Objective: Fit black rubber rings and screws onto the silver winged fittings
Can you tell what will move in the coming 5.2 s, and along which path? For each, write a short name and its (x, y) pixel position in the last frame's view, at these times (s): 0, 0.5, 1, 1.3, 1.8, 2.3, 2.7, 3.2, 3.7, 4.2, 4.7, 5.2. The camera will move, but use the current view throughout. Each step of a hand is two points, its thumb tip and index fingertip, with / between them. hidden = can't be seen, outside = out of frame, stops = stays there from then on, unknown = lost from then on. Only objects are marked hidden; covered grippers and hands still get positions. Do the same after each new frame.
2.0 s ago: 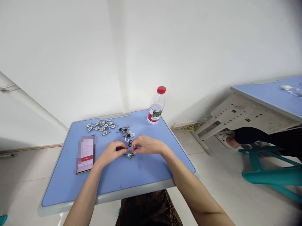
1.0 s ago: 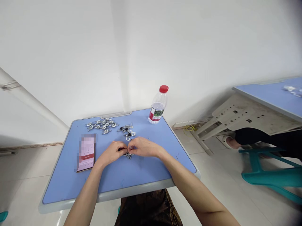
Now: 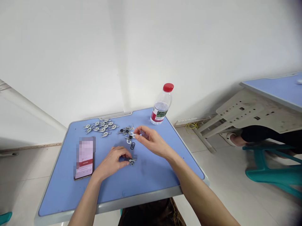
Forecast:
small metal screwdriver: (140, 135) (158, 126) (153, 133) (144, 140) (132, 147) (132, 146) (132, 146) (132, 146) (151, 135) hidden hidden hidden
left hand: (129, 162)/(132, 160) (129, 162)/(130, 160) (129, 163)/(130, 160) (131, 163)/(130, 160) (131, 163)/(131, 160) (131, 162)/(131, 161) (130, 162)/(131, 160) (130, 163)/(131, 160) (128, 159)/(129, 155) (117, 142)/(117, 143) (116, 141)/(116, 143) (123, 145)/(130, 144)
right hand: (136, 135)/(135, 136) (153, 126)/(151, 126) (153, 124)/(147, 131) (143, 127)/(142, 137) (130, 140)/(133, 145) (130, 142)/(131, 147) (130, 144)/(131, 148) (129, 143)/(132, 148) (149, 117)/(149, 127) (140, 131)/(139, 132) (137, 134)/(133, 132) (134, 140)/(131, 142)

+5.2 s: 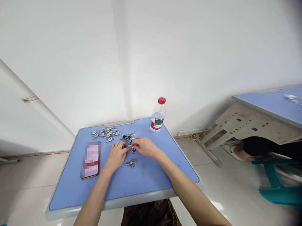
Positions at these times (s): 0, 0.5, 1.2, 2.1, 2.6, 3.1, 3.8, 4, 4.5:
small white ring: (129, 148) (122, 153) (131, 155) (127, 153) hidden hidden (122, 145) stops
left hand: (126, 150)/(132, 149) (122, 149)/(123, 147) (125, 152)/(127, 150) (127, 154)/(127, 154) (125, 149)/(126, 149) (125, 148)/(124, 148) (124, 145)/(123, 145) (124, 144)/(122, 143) (123, 144)/(121, 143)
right hand: (135, 146)/(132, 147) (135, 148)/(134, 149) (135, 147)/(134, 148) (135, 149)/(135, 150) (136, 148)/(135, 150) (147, 140)/(146, 142) (144, 136)/(143, 138) (144, 135)/(142, 136) (143, 137)/(139, 138)

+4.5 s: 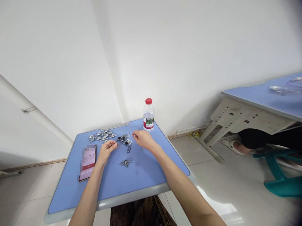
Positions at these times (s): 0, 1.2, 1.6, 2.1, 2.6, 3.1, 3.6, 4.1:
silver winged fitting piece: hidden (127, 138) (121, 143) (121, 145) (124, 147) (125, 142) (126, 144) (127, 146)
left hand: (118, 144)/(116, 144) (114, 142)/(112, 141) (118, 144)/(116, 144) (120, 146)/(119, 146) (124, 150)/(122, 150) (123, 166)/(125, 156) (127, 166)/(130, 162) (126, 165)/(129, 164)
right hand: (137, 136)/(134, 138) (131, 139)/(128, 140) (125, 145)/(123, 145) (122, 147)/(123, 148) (126, 146)/(125, 148) (128, 141)/(127, 143) (128, 143)/(127, 146) (130, 147)/(128, 148)

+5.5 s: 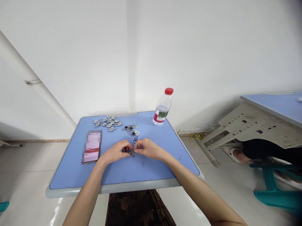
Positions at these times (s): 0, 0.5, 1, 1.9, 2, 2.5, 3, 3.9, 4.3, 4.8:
silver winged fitting assembly: (132, 153) (131, 152) (132, 153) (134, 159) (134, 159) (135, 158) (134, 157) stops
left hand: (129, 155)/(132, 152) (133, 155)/(132, 153) (133, 154)/(133, 153) (132, 158)/(133, 160) (133, 158)/(133, 161) (133, 157)/(135, 159) (132, 155)/(134, 157) (131, 157)/(132, 159) stops
right hand: (137, 151)/(136, 152) (135, 148)/(136, 150) (140, 153)/(139, 154) (142, 157)/(140, 159) (142, 154)/(141, 157) (142, 154)/(141, 156) (139, 155)/(137, 155) (140, 158)/(140, 159) (140, 158)/(139, 159) (159, 123)/(155, 129)

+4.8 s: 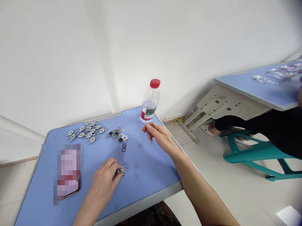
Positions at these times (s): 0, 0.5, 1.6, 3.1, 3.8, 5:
right hand: (146, 125)/(143, 132) (140, 136)/(139, 137) (124, 164)/(124, 167) (127, 166)/(123, 170) (130, 155)/(127, 157) (125, 157)/(123, 159)

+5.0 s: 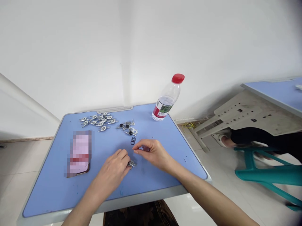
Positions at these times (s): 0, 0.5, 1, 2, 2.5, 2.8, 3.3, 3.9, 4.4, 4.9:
right hand: (135, 150)/(132, 151) (137, 154)/(136, 156) (135, 160)/(133, 163) (142, 158)/(135, 160) (143, 162)/(137, 168) (142, 159)/(136, 163) (140, 160)/(135, 164) (139, 159)/(133, 163) (138, 159)/(133, 162) (135, 155)/(134, 152)

